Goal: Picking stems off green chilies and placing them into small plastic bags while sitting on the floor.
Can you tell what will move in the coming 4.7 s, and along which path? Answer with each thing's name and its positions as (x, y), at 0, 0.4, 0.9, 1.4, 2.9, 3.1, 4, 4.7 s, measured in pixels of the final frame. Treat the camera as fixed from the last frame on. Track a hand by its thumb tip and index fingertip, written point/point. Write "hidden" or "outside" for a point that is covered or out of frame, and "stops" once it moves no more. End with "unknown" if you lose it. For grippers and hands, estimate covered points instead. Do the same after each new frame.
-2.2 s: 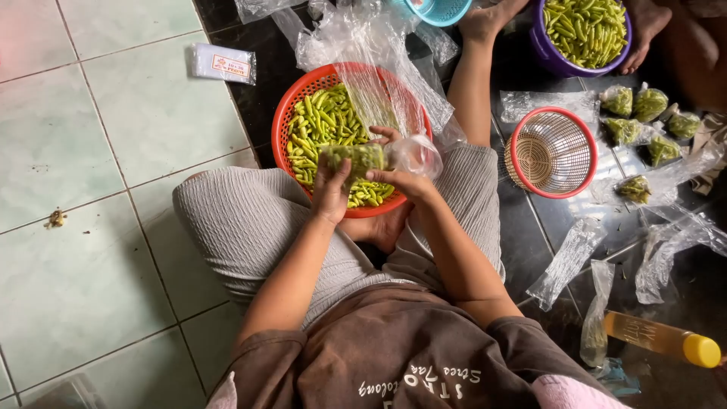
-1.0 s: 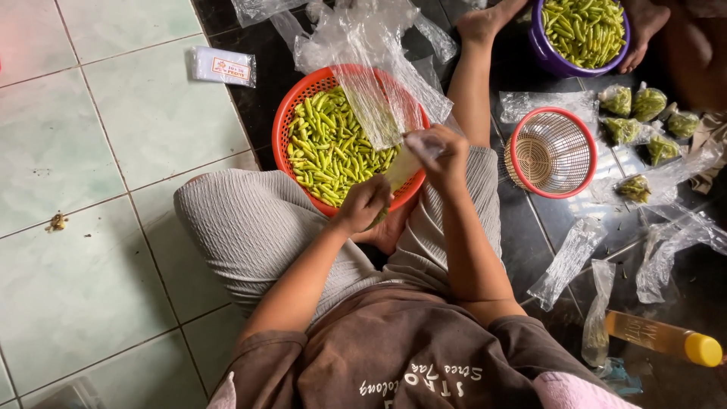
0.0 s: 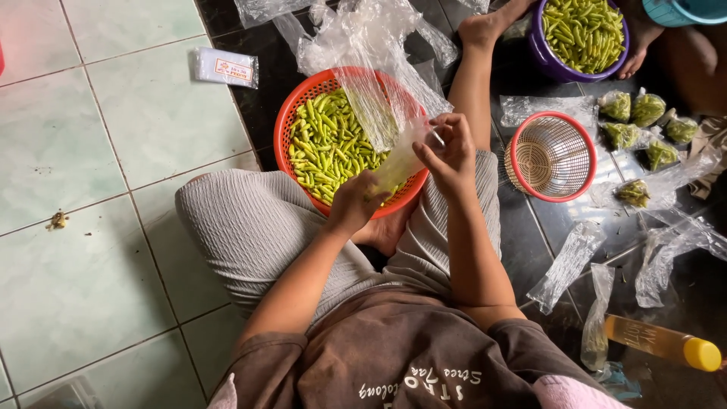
small clear plastic bag packed with green chilies: (375, 189) (374, 197) (360, 216) (365, 183) (360, 169) (364, 182) (383, 192) (364, 199)
left hand: (391, 197)/(377, 183) (388, 201)/(379, 196) (377, 205)/(377, 215) (382, 191)/(362, 168) (353, 184)/(354, 174) (352, 186)/(356, 182) (372, 189)/(385, 187) (359, 179)/(355, 175)
right hand: (411, 139)/(434, 119) (396, 172)/(400, 136) (480, 120)/(491, 114) (386, 192)/(394, 183) (358, 180)/(361, 178) (366, 174)/(364, 177) (376, 172)/(375, 163) (359, 185)/(358, 173)

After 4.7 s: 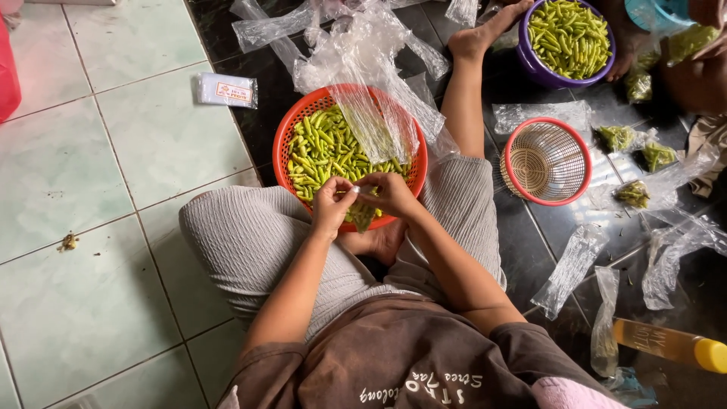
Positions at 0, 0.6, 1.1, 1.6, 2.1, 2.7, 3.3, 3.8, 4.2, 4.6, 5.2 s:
small clear plastic bag packed with green chilies: (362, 210) (365, 196) (363, 203) (497, 124) (521, 161) stops
small clear plastic bag: (363, 125) (363, 125) (363, 125) (363, 125) (363, 125) (351, 134) (339, 150) (359, 148) (367, 153) (361, 171) (362, 184)
left hand: (358, 191)/(354, 187) (353, 187)/(352, 182) (361, 188)/(362, 186) (349, 177)/(346, 174) (354, 179)/(352, 176) (360, 177)/(359, 178) (369, 187)/(360, 181) (377, 193)/(365, 196) (375, 193)/(370, 196) (347, 183)/(339, 182) (363, 186)/(361, 180)
right hand: (358, 197)/(356, 185) (367, 184)/(367, 171) (362, 183)/(353, 182) (527, 133)/(520, 132) (414, 155)/(413, 143) (373, 166)/(375, 164) (370, 169)/(373, 169) (372, 180)/(379, 176) (378, 179)/(378, 168) (364, 190)/(362, 175) (369, 179)/(369, 172)

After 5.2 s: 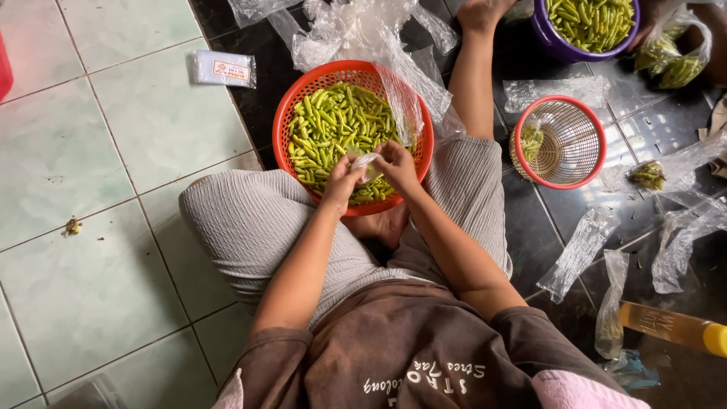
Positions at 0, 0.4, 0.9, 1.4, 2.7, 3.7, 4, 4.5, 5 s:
small clear plastic bag: (363, 164) (361, 167) (373, 166) (344, 152) (347, 153) (353, 152) (363, 157) stops
left hand: (365, 166)/(363, 160) (358, 159)/(358, 164) (374, 187)/(374, 187) (350, 167)/(348, 169) (351, 168)/(351, 168) (356, 169)/(355, 164) (365, 176)/(363, 172) (368, 180)/(365, 172) (373, 176)/(367, 155)
right hand: (371, 158)/(371, 151) (371, 167)/(364, 161) (383, 165)/(383, 163) (377, 127)/(376, 113) (380, 161)/(374, 141) (393, 164)/(388, 157) (395, 140)/(394, 129) (369, 166)/(362, 164) (373, 176)/(364, 164)

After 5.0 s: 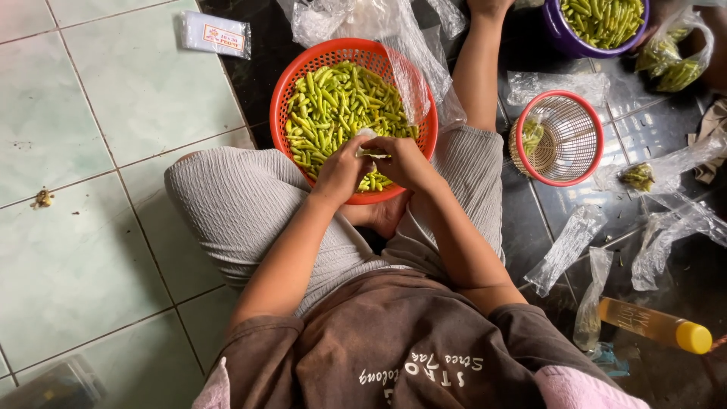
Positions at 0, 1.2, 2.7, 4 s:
left hand: (374, 163)/(369, 141) (359, 153)/(353, 149) (360, 161)/(365, 161) (360, 162)/(364, 162)
right hand: (377, 163)/(367, 149) (375, 163)/(371, 149) (376, 157)/(373, 142) (379, 152)/(375, 132)

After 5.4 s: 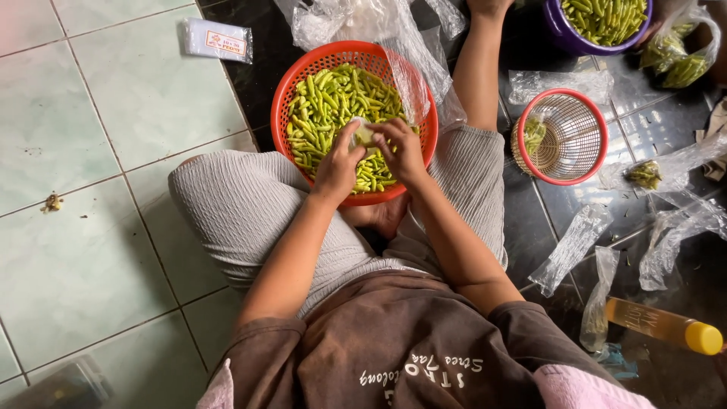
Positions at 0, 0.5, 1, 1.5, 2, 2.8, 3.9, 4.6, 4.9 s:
small clear plastic bag: (360, 134) (364, 135) (366, 138) (365, 142) (367, 142) (358, 129) (371, 141) (360, 150) (370, 149)
left hand: (356, 152)/(360, 150) (360, 150)/(364, 151) (362, 156)/(365, 157) (363, 161)/(373, 161) (364, 162)/(376, 161) (353, 146)/(354, 146) (362, 150)/(358, 142) (359, 145)/(353, 143) (362, 154)/(359, 149)
right hand: (373, 133)/(367, 126) (383, 177)/(383, 162) (402, 132)/(406, 124) (374, 148)/(373, 140) (374, 152)/(377, 146) (376, 142)/(374, 122) (378, 140)/(377, 133) (362, 152)/(366, 147) (377, 141)/(381, 142)

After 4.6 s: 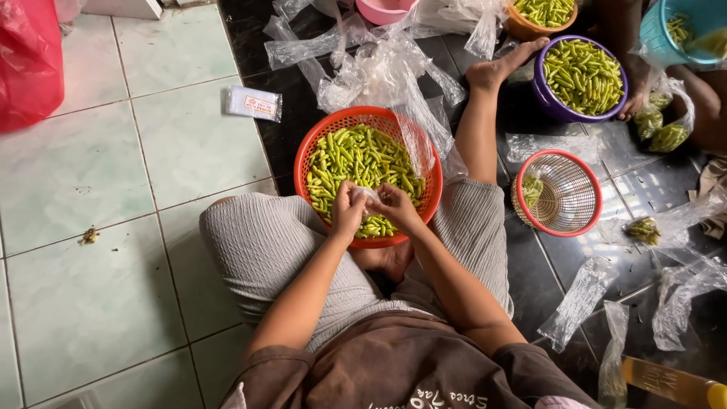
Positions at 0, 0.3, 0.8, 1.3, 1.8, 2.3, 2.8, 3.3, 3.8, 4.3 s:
small clear plastic bag: (366, 199) (375, 198) (375, 201) (387, 197) (367, 179) (373, 182) (374, 188) (371, 192) (354, 175) (341, 169)
left hand: (364, 195)/(359, 193) (367, 203)/(365, 198) (369, 203)/(374, 195) (389, 220)/(387, 219) (365, 195)/(364, 191) (370, 197)/(367, 197) (376, 205)/(375, 206) (376, 207)/(376, 210) (355, 189)/(355, 190) (346, 185)/(347, 186)
right hand: (367, 201)/(371, 197) (381, 191)/(384, 193) (385, 200)/(379, 195) (395, 196)/(388, 191) (382, 220)/(384, 202) (398, 197)/(395, 187) (380, 191)/(376, 182) (381, 196)/(374, 181) (365, 226)/(367, 200) (371, 217)/(369, 205)

